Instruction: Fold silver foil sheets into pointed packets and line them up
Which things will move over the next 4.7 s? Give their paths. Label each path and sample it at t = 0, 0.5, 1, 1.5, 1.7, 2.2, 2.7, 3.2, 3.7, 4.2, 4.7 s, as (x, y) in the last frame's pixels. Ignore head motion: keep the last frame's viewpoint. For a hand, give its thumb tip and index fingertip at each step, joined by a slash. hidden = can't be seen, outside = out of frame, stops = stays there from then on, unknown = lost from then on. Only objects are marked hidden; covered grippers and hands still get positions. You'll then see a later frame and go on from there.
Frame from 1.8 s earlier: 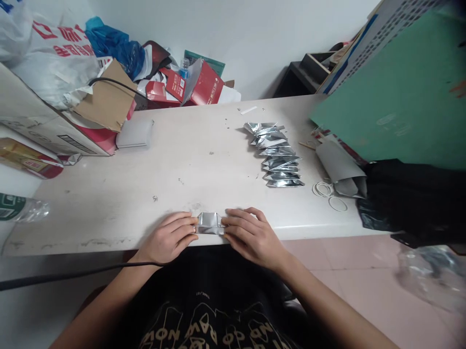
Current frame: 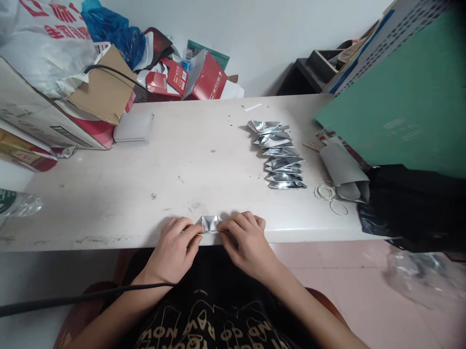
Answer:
folded silver foil packet: (210, 224) (211, 222) (212, 222) (211, 218) (211, 217) (210, 216) (210, 221) (217, 235) (226, 208) (261, 199) (285, 190)
left hand: (198, 233)/(205, 231) (194, 224)/(198, 227) (194, 221)/(197, 227) (196, 225)/(208, 224) (198, 235)/(211, 225) (200, 241)/(208, 223) (202, 242)/(206, 225) (211, 238)/(219, 236) (210, 203)/(218, 206) (239, 197)/(248, 201) (266, 198)/(270, 198)
right hand: (224, 232)/(219, 232) (227, 224)/(222, 226) (228, 218)/(224, 222) (227, 218)/(221, 219) (232, 226)/(214, 221) (216, 242)/(211, 221) (225, 242)/(219, 225) (227, 237)/(217, 234) (240, 207)/(237, 206) (283, 203)/(269, 202) (303, 199)/(293, 192)

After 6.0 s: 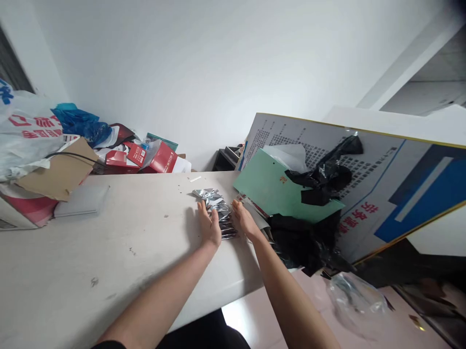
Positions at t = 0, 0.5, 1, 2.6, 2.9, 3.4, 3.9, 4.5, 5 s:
right hand: (239, 201)/(231, 198) (237, 197)/(225, 195) (230, 190)/(224, 189) (223, 190)/(220, 189) (224, 190)/(220, 190) (225, 190)/(220, 191) (225, 189)/(220, 191) (228, 189)/(224, 190) (183, 283)/(172, 285)

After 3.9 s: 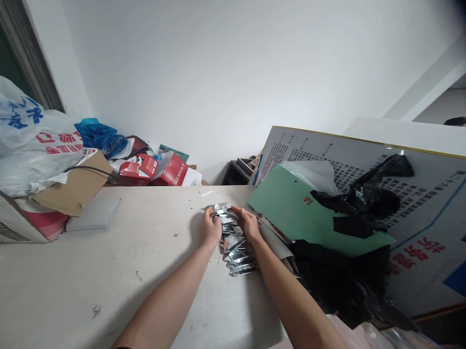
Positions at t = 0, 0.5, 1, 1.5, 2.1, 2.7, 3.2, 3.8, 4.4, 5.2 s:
silver foil sheet: hidden hidden hidden hidden (172, 248) (166, 240) (165, 245) (166, 244) (165, 256) (168, 256)
left hand: (216, 217)/(212, 206) (143, 215)/(146, 200) (113, 224)/(107, 216) (117, 216)/(110, 212) (156, 246)/(157, 251) (156, 246)/(158, 231) (153, 245)/(156, 236) (154, 241)/(152, 229) (154, 252)/(157, 236) (155, 247)/(154, 245)
right hand: (239, 207)/(233, 208) (243, 208)/(239, 208) (193, 329)/(181, 332) (192, 326)/(181, 329) (184, 254)/(183, 244) (174, 245)/(176, 232) (174, 246)/(175, 241) (171, 265)/(183, 227) (179, 254)/(182, 264) (182, 249)/(182, 253)

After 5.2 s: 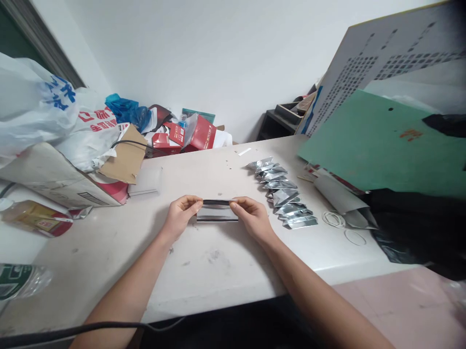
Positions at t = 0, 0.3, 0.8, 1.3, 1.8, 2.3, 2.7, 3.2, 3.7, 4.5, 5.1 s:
silver foil sheet: (217, 210) (219, 210) (218, 210) (219, 210) (219, 210) (217, 209) (224, 217) (225, 227) (226, 234) stops
left hand: (204, 203)/(201, 202) (204, 204)/(202, 201) (203, 203)/(200, 202) (203, 203)/(201, 203) (204, 203)/(201, 204) (203, 202)/(200, 203) (209, 211)/(204, 212) (207, 221)/(204, 222) (207, 233)/(209, 236) (217, 246)/(228, 253) (214, 255)/(231, 258)
right hand: (231, 203)/(230, 208) (233, 202)/(231, 204) (233, 202)/(233, 203) (234, 200)/(233, 205) (233, 200)/(232, 205) (231, 201)/(231, 204) (238, 207)/(236, 210) (239, 214)/(237, 217) (240, 223)/(242, 231) (241, 233)/(233, 243) (245, 252)/(227, 254)

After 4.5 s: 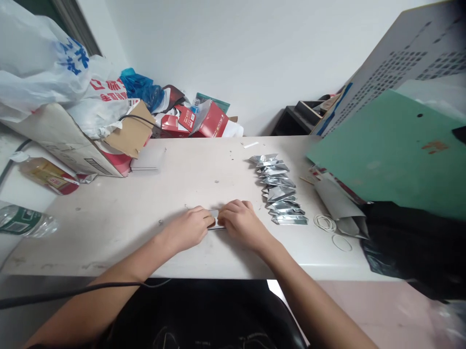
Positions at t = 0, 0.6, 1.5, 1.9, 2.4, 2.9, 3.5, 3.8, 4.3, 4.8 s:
silver foil sheet: (215, 218) (215, 219) (217, 222) (216, 223) (219, 245) (219, 258) (218, 255) (216, 241) (214, 233) (208, 232)
left hand: (204, 225)/(212, 233) (199, 232)/(214, 237) (200, 238)/(215, 239) (195, 242)/(205, 241) (201, 281)/(205, 259) (201, 271)/(206, 269) (201, 267)/(206, 268) (203, 248)/(205, 251) (199, 232)/(203, 237) (197, 231)/(203, 225)
right hand: (228, 218)/(219, 226) (228, 235)/(212, 234) (239, 238)/(220, 238) (241, 241)/(228, 240) (245, 273)/(237, 266) (239, 281)/(232, 265) (238, 270)/(227, 266) (236, 257)/(222, 245) (223, 261)/(210, 243) (211, 263)/(207, 236)

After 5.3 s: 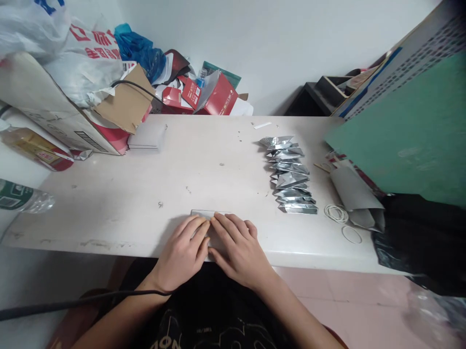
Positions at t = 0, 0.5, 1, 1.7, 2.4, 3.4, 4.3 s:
silver foil sheet: (208, 214) (211, 215) (212, 215) (212, 215) (212, 215) (214, 218) (215, 220)
left hand: (205, 236)/(217, 219) (205, 235)/(215, 221) (206, 235)/(216, 221) (205, 235)/(215, 222) (206, 237)/(214, 222) (190, 236)/(202, 222) (200, 228)/(206, 228)
right hand: (211, 246)/(209, 217) (215, 244)/(211, 218) (215, 244)/(211, 218) (214, 243)/(210, 221) (214, 243)/(211, 222) (239, 229)/(234, 217) (233, 230)/(223, 230)

